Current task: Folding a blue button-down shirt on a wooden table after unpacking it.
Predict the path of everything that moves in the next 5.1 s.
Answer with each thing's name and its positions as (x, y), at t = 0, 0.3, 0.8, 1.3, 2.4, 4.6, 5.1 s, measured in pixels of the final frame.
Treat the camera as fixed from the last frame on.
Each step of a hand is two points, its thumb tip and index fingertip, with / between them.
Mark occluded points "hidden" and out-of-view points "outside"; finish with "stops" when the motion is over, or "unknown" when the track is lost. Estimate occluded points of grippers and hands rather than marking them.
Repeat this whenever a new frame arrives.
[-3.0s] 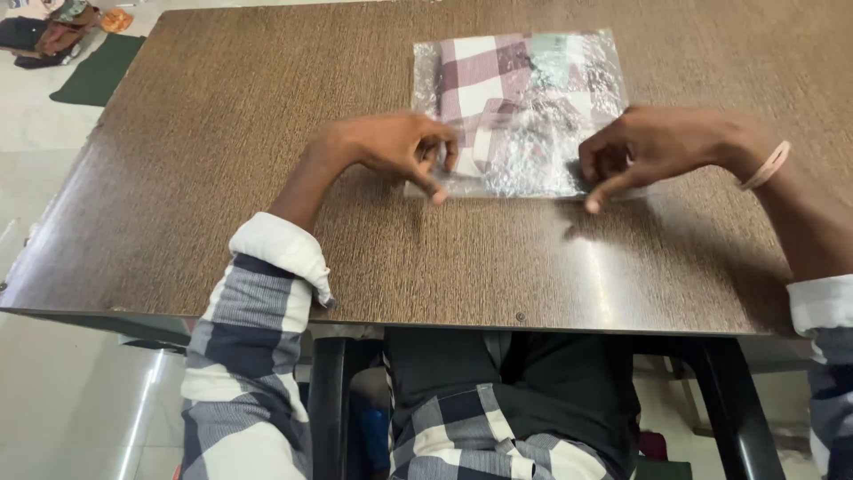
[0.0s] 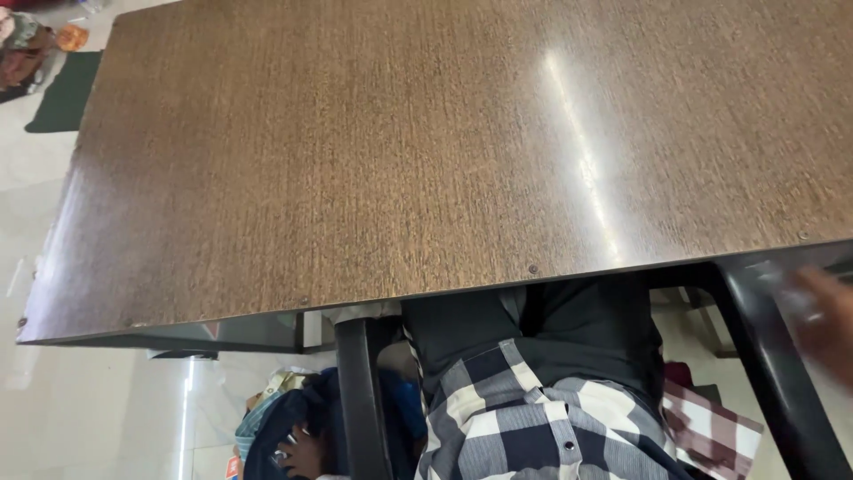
clear plastic bag with red lettering: hidden (655, 332) (575, 357) (570, 334) (561, 350) stops
blue button-down shirt: (296, 429) (296, 429) (296, 429) (295, 456) outside (548, 84) (462, 93)
left hand: (327, 424)/(291, 419) (317, 421)/(291, 404) (315, 404)/(307, 397) (311, 415)/(299, 403) outside/(265, 439) (42, 146)/(21, 90) unknown

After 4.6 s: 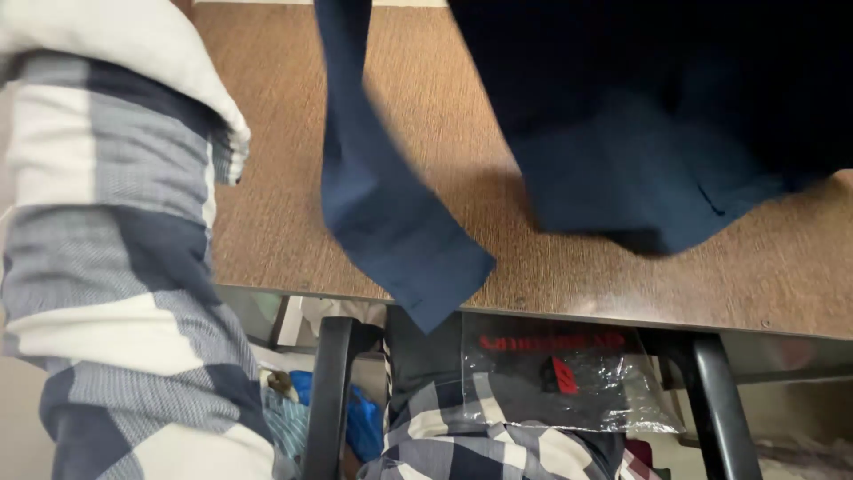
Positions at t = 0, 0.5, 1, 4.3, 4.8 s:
blue button-down shirt: (600, 120) (518, 113) (434, 107) hidden (542, 94)

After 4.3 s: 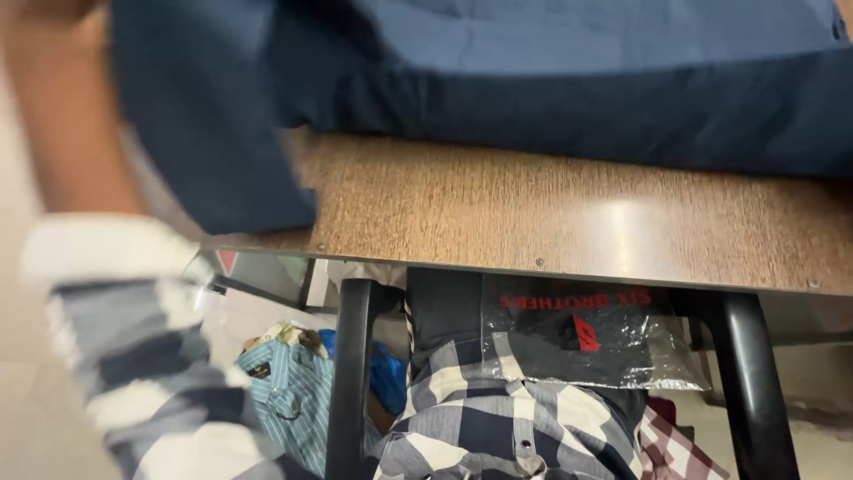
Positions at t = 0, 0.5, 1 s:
blue button-down shirt: hidden (560, 60) (573, 74)

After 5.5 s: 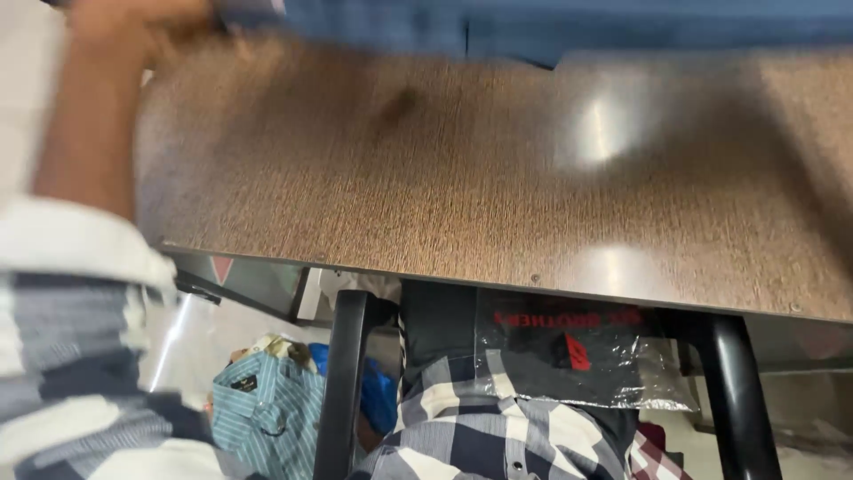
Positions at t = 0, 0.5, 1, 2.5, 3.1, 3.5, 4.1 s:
blue button-down shirt: (533, 24) (573, 132) (559, 57) stops
left hand: (292, 54)/(284, 47) (356, 114)/(321, 65) (404, 96)/(389, 41) (428, 55)/(420, 35) (443, 61)/(433, 40) (409, 80)/(378, 71) (493, 112)/(488, 54)

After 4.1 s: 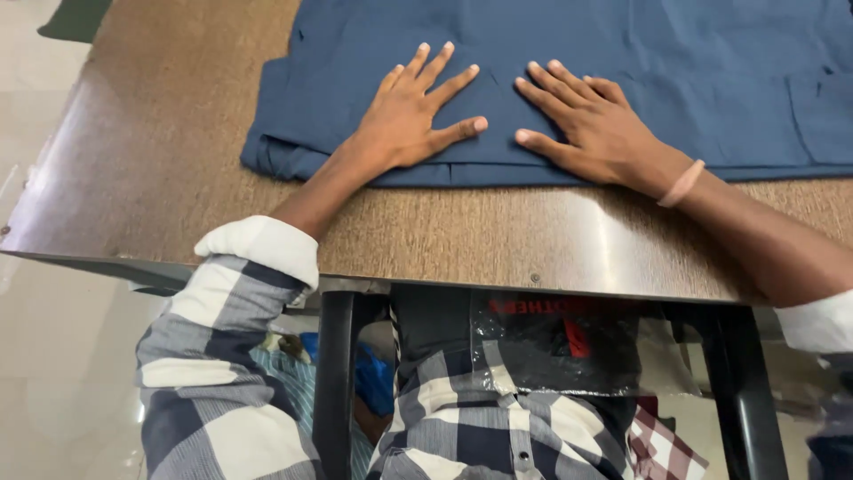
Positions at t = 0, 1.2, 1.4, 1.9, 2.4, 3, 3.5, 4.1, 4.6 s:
left hand: (485, 132)/(475, 68) (463, 121)/(455, 73) (452, 115)/(445, 70) (460, 122)/(454, 76) (473, 158)/(484, 110) (470, 158)/(483, 110) (457, 126)/(457, 82) (404, 91)/(367, 56) (448, 95)/(434, 45)
right hand: (528, 143)/(528, 83) (555, 129)/(558, 72) (541, 136)/(544, 82) (538, 135)/(540, 81) (538, 138)/(539, 84) (538, 138)/(541, 84) (538, 139)/(540, 83) (634, 100)/(638, 61) (657, 78)/(668, 36)

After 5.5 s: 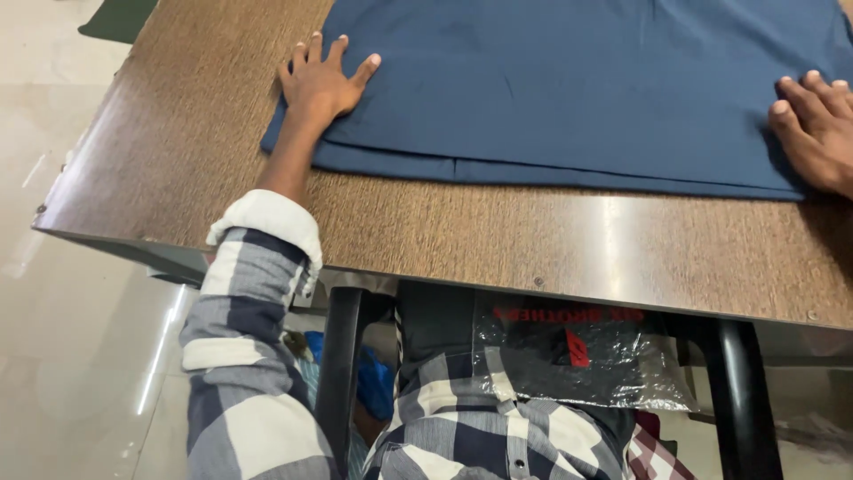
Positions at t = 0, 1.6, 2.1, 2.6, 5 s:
blue button-down shirt: (566, 83) (572, 71) (578, 91) (574, 85) (582, 108)
left hand: (374, 58)/(340, 35) outside (304, 114)/(300, 81) (375, 105)/(372, 89) (391, 69)/(381, 38)

